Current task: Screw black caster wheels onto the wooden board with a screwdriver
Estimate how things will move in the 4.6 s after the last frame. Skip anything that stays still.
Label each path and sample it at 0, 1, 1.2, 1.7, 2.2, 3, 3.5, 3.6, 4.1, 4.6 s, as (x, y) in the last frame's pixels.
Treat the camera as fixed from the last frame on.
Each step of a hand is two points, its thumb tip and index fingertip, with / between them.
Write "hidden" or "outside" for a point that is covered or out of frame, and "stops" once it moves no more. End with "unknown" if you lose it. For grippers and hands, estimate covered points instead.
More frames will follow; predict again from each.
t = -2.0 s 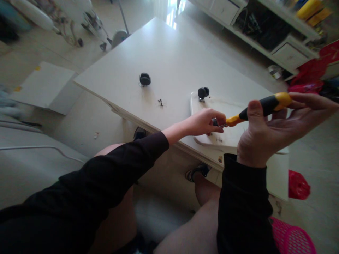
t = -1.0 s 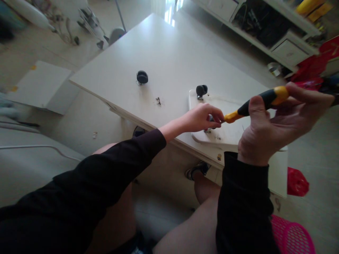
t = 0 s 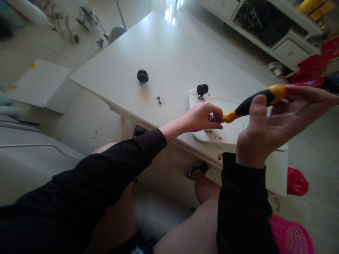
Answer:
right hand: (253, 102)/(284, 91) (267, 108)/(289, 91) (257, 111)/(288, 91) (247, 103)/(278, 82) (250, 100)/(278, 82) (266, 103)/(286, 88) unknown

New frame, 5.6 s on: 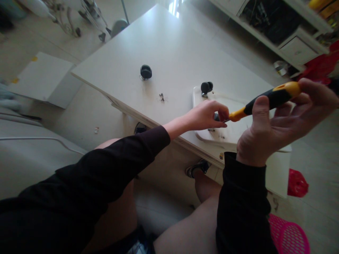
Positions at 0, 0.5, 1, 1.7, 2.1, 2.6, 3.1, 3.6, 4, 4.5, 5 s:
yellow and black screwdriver: (256, 105) (212, 127) (181, 142) (139, 155) (141, 151) (144, 150) (210, 126) (230, 119) (223, 117) (218, 118) (218, 118)
small metal screw: hidden hidden hidden hidden hidden hidden (169, 105) (176, 113) (177, 121) (178, 123) (180, 124)
left hand: (225, 126)/(227, 123) (210, 112)/(225, 109) (176, 103)/(179, 101) (159, 104)/(158, 102) (159, 105)/(159, 102) (158, 106)/(160, 106) (167, 106)/(169, 107) (173, 114)/(174, 115) (176, 121)/(177, 122) (175, 124)/(180, 125) (178, 126)/(180, 127)

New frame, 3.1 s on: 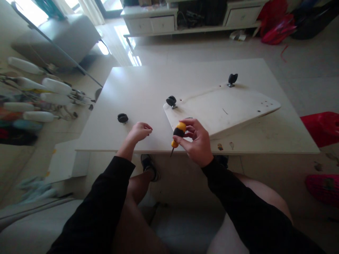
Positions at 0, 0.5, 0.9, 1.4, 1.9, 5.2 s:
yellow and black screwdriver: (178, 135) (190, 121) (183, 123) (179, 127) (179, 126) (174, 130)
small metal screw: (151, 131) (160, 133) (165, 138) (166, 140) (167, 140) hidden
left hand: (151, 132)/(153, 132) (158, 135)/(159, 135) (164, 139)/(165, 140) (165, 142)/(170, 140) (167, 142)/(169, 143) unknown
right hand: (173, 137)/(179, 123) (186, 122)/(197, 110) (179, 125)/(186, 113) (175, 130)/(181, 117) (175, 129)/(181, 116) (175, 135)/(169, 121)

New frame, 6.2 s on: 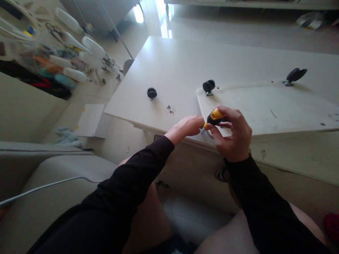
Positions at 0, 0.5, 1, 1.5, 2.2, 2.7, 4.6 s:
yellow and black screwdriver: (213, 119) (210, 120) (211, 121) (263, 104) (323, 96) (316, 94) hidden
white wooden board: (262, 109) (262, 109) (262, 109) (262, 109) (262, 111) (253, 109) (247, 113)
black caster wheel: hidden hidden hidden (227, 116) (227, 116) (214, 109) (211, 110)
small metal screw: (201, 133) (202, 133) (201, 133) (206, 125) (231, 107) (229, 108) hidden
left hand: (199, 129)/(205, 129) (199, 128)/(205, 129) (200, 128)/(201, 130) (193, 126)/(201, 127) (216, 128)/(217, 123) (201, 120)/(202, 114) (206, 121)/(206, 104)
right hand: (209, 126)/(215, 108) (208, 127)/(213, 109) (209, 128)/(216, 108) (264, 108)/(320, 79) (337, 98)/outside (337, 97)/outside unknown

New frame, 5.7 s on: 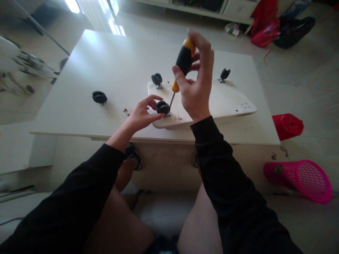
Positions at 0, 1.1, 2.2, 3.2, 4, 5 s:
white wooden board: (213, 103) (221, 105) stops
right hand: (178, 67)/(183, 35) (175, 62)/(183, 38) (176, 64)/(178, 37) (177, 62)/(171, 39) (173, 62)/(178, 40) (186, 58)/(195, 37)

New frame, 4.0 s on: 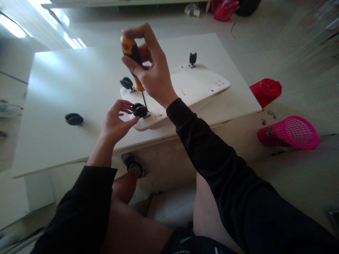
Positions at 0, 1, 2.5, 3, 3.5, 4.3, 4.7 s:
yellow and black screwdriver: (135, 66) (138, 61) (100, 111) (102, 114) (104, 101) (122, 90) (136, 89)
black caster wheel: (139, 110) (139, 110) hidden (127, 107) stops
small metal screw: hidden hidden (96, 130) (96, 130) (89, 122) (96, 114) (120, 110)
left hand: (140, 118)/(133, 108) (140, 118)/(132, 108) (142, 124)/(143, 123) (166, 126)/(167, 123) (124, 118)/(123, 117) (111, 119)/(114, 113) (117, 113)/(119, 113)
right hand: (123, 61)/(120, 37) (137, 53)/(135, 28) (100, 113)/(102, 100) (100, 119)/(105, 105) (106, 103)/(113, 86) (122, 91)/(134, 74) (138, 86)/(151, 71)

